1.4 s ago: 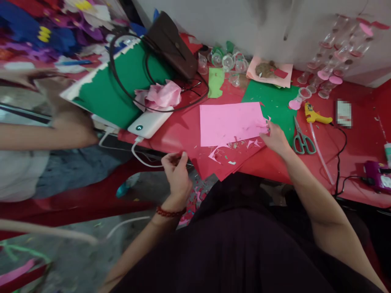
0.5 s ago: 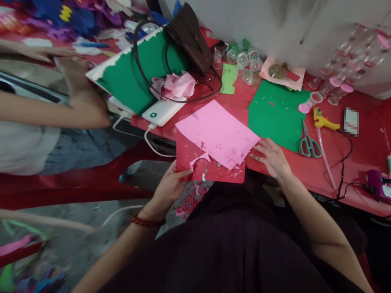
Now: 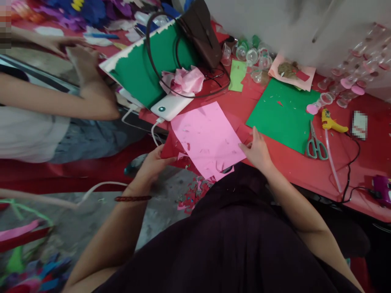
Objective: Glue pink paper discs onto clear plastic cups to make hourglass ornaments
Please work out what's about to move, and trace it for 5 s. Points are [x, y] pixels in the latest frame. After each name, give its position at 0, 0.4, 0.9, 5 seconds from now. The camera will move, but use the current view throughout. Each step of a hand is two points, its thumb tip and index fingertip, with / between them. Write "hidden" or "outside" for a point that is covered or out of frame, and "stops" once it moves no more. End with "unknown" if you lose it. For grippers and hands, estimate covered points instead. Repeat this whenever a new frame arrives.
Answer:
pink paper sheet: [208, 139] [204, 142] [202, 139] [268, 121]
red paper sheet: [199, 148] [196, 148] [197, 147] [269, 125]
left hand: [182, 157]/[176, 146] [175, 147]/[179, 148] [185, 157]/[182, 152] [257, 184]/[271, 176]
right hand: [241, 143]/[249, 125] [234, 153]/[234, 145] [225, 153]/[230, 142] [279, 140]/[278, 129]

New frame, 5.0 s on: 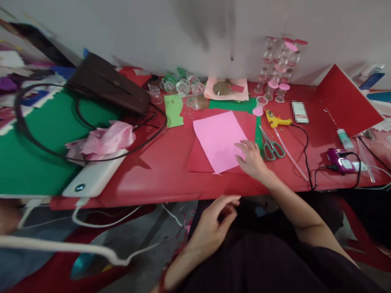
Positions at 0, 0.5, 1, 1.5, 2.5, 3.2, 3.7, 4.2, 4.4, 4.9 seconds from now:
clear plastic cup hourglass with pink disc: [260, 106] [260, 106] [255, 102] [235, 130] [232, 130] [225, 124] [208, 117] [229, 122] [230, 124] [216, 122]
yellow hot glue gun: [276, 120] [276, 120] [276, 120] [276, 120] [272, 124] [287, 107] [251, 122] [269, 111] [261, 113] [266, 116]
left hand: [225, 220]/[235, 204] [257, 118]/[255, 107] [258, 106]/[253, 102] [242, 130]/[235, 127] [240, 129]/[233, 124] [231, 125]/[227, 121] [219, 119]/[214, 115] [233, 127]/[229, 120] [233, 130]/[230, 124] [232, 122]/[225, 111]
right hand: [238, 155]/[233, 145] [247, 141]/[250, 149] [243, 148]/[239, 150] [252, 146]/[248, 149] [282, 130]/[275, 120] [272, 112]/[277, 114] [234, 130]/[242, 129] [260, 123]/[260, 125] [252, 122]/[254, 125] [257, 124]/[256, 126]

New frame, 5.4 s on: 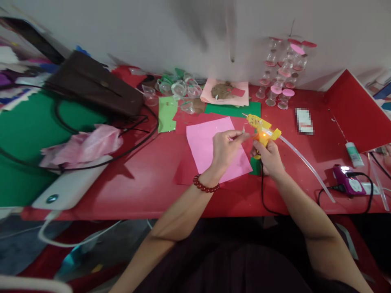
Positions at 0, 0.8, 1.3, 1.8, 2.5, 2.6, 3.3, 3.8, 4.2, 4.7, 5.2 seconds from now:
clear plastic cup hourglass with pink disc: [235, 138] [233, 138] [222, 139] [222, 139] [227, 137] stops
yellow hot glue gun: [262, 131] [259, 132] [262, 130] [265, 133] [256, 137] [256, 138] [251, 143] [251, 144] [252, 142] [254, 141] [255, 140]
left hand: [249, 134]/[247, 140] [245, 133]/[243, 136] [155, 228]/[164, 221] [221, 152]/[214, 134] [228, 143]/[227, 133] stops
right hand: [251, 139]/[254, 144] [248, 141]/[254, 150] [251, 141]/[252, 139] [251, 140]/[254, 139] [249, 145]/[248, 149] [250, 145]/[248, 149] [244, 151]/[247, 155] [243, 153]/[248, 156] [245, 149]/[249, 155] [246, 146]/[254, 154] [247, 144]/[254, 151]

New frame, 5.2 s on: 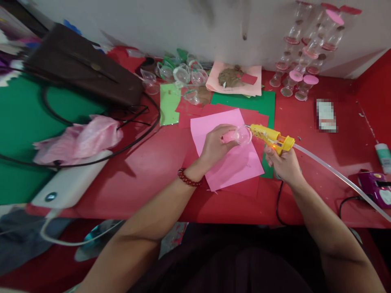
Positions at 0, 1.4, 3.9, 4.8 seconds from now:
clear plastic cup hourglass with pink disc: [237, 135] [235, 132] [227, 126] [228, 126]
yellow hot glue gun: [271, 139] [271, 138] [266, 144] [263, 146]
left hand: [239, 142]/[237, 130] [236, 138]/[234, 127] [230, 130]/[224, 121] [233, 130]/[226, 121]
right hand: [262, 144]/[268, 152] [261, 145]/[268, 153] [257, 151]/[257, 150] [252, 154]/[257, 156]

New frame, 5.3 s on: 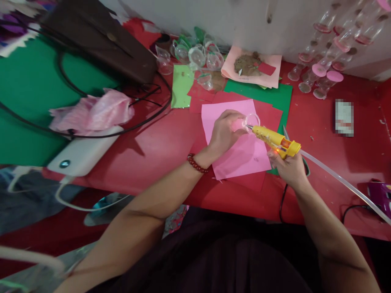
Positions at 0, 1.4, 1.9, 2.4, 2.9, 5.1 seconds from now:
clear plastic cup hourglass with pink disc: [246, 125] [247, 129] [243, 122] [239, 116] stops
left hand: [249, 128]/[245, 120] [250, 133]/[248, 122] [248, 127]/[241, 117] [241, 122]/[237, 112] stops

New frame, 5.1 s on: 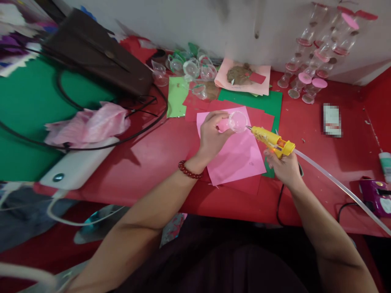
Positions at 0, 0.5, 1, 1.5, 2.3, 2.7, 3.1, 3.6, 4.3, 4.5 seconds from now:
clear plastic cup hourglass with pink disc: [233, 123] [232, 122] [235, 125] [237, 128] [238, 128] [236, 126] [233, 122] [228, 118] [230, 119] [222, 110]
yellow hot glue gun: [272, 142] [269, 144] [274, 142] [279, 140] [279, 139] [278, 140] [303, 135] [340, 151] [346, 160] [346, 160]

